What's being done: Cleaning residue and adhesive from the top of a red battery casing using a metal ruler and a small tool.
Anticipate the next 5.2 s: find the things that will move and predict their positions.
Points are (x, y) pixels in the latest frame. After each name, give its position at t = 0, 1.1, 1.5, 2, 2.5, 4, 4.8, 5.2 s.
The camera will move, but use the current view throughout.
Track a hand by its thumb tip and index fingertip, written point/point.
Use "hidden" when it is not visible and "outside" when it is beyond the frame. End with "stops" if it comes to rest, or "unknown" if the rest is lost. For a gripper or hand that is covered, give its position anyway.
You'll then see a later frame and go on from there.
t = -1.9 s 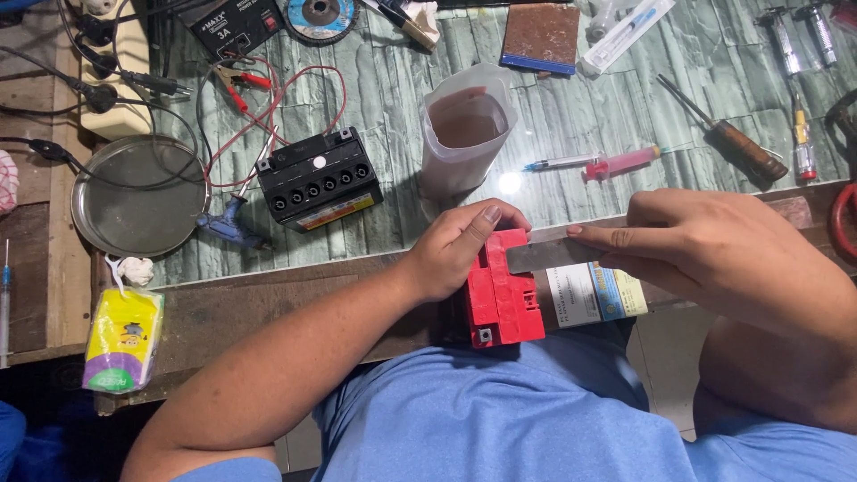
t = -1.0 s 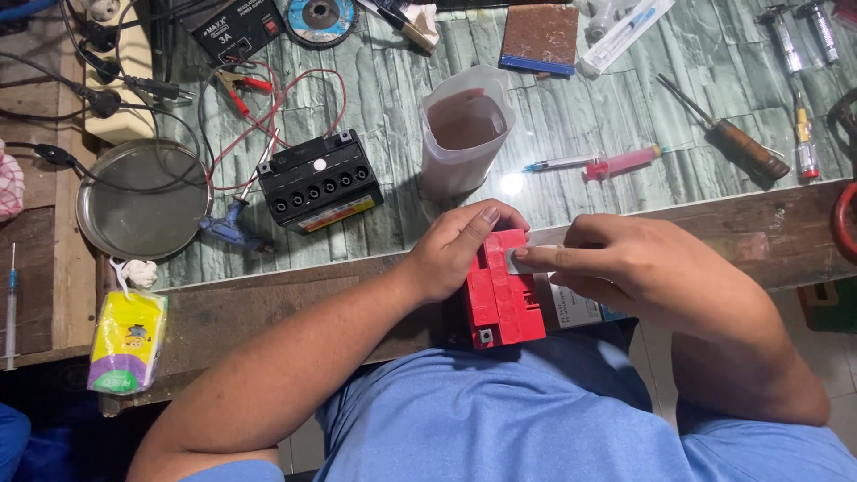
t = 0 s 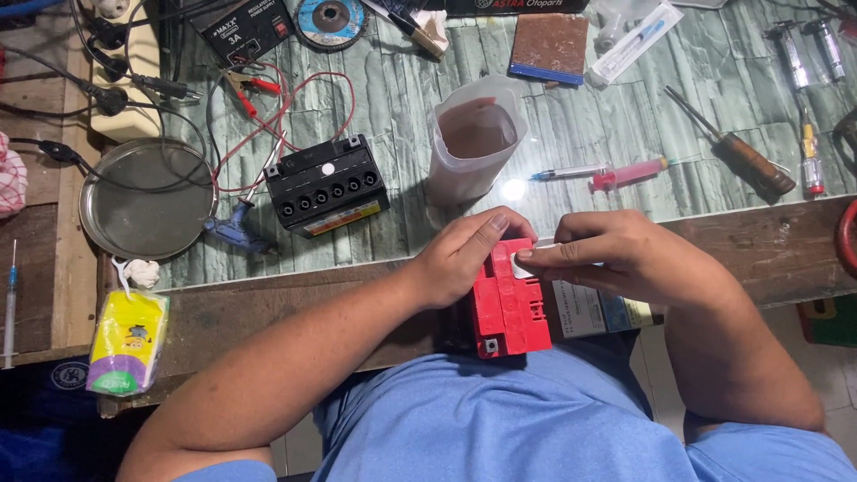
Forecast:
red battery casing: (508, 300) (508, 301) (509, 301) (509, 300) (509, 299) (491, 301) (490, 282) (485, 289)
metal ruler: (629, 250) (656, 212) (623, 224) (661, 214) (631, 254) (655, 288) (642, 258) (664, 257)
left hand: (504, 217)/(532, 243) (503, 215)/(529, 241) (504, 215)/(531, 245) (504, 215)/(529, 242) (508, 216)/(529, 246) (494, 363)/(524, 240) (528, 307)/(498, 214) (472, 253)/(496, 228)
right hand: (555, 277)/(522, 257) (552, 265)/(515, 254) (551, 269)/(515, 250) (553, 266)/(515, 253) (553, 270)/(514, 245) (598, 284)/(571, 268) (545, 278)/(553, 244) (540, 277)/(556, 245)

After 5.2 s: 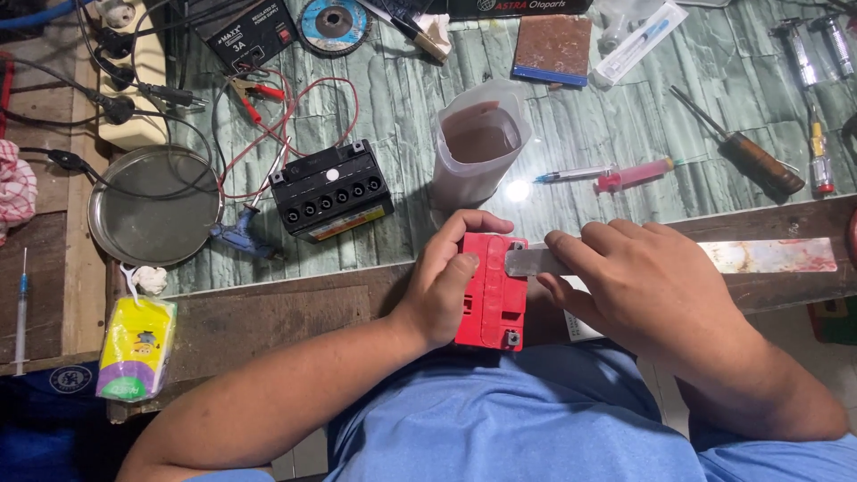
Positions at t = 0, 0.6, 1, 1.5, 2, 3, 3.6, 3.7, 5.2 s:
metal ruler: (671, 258) (697, 258) (696, 237) (651, 264) (688, 258) (671, 255) (640, 256) (644, 253) (685, 235)
left hand: (477, 256)/(500, 231) (474, 248)/(504, 236) (474, 247)/(503, 237) (475, 245)/(499, 237) (474, 246)/(500, 237) (470, 235)/(500, 235) (477, 242)/(508, 235) (475, 238)/(505, 233) (467, 234)/(498, 238)
right hand: (545, 279)/(561, 247) (538, 276)/(579, 274) (533, 274)/(569, 269) (538, 285)/(555, 267) (541, 290)/(575, 270) (542, 242)/(583, 266) (546, 238)/(575, 273) (546, 236)/(576, 271) (546, 218)/(589, 259)

